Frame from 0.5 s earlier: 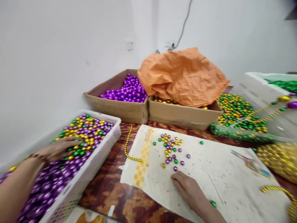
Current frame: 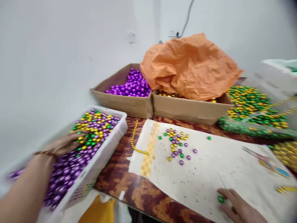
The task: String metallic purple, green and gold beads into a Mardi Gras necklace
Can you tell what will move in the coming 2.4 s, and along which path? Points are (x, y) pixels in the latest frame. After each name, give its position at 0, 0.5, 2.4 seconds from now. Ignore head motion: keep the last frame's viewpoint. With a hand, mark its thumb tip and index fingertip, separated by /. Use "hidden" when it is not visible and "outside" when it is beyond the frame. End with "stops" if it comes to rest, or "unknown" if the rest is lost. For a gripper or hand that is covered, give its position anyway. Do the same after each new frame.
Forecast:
metallic green bead: (221, 199) (199, 170) hidden
handful of green and gold beads: hidden (112, 126) (166, 139)
right hand: (226, 203)/(220, 195) (196, 169)/(194, 168) unknown

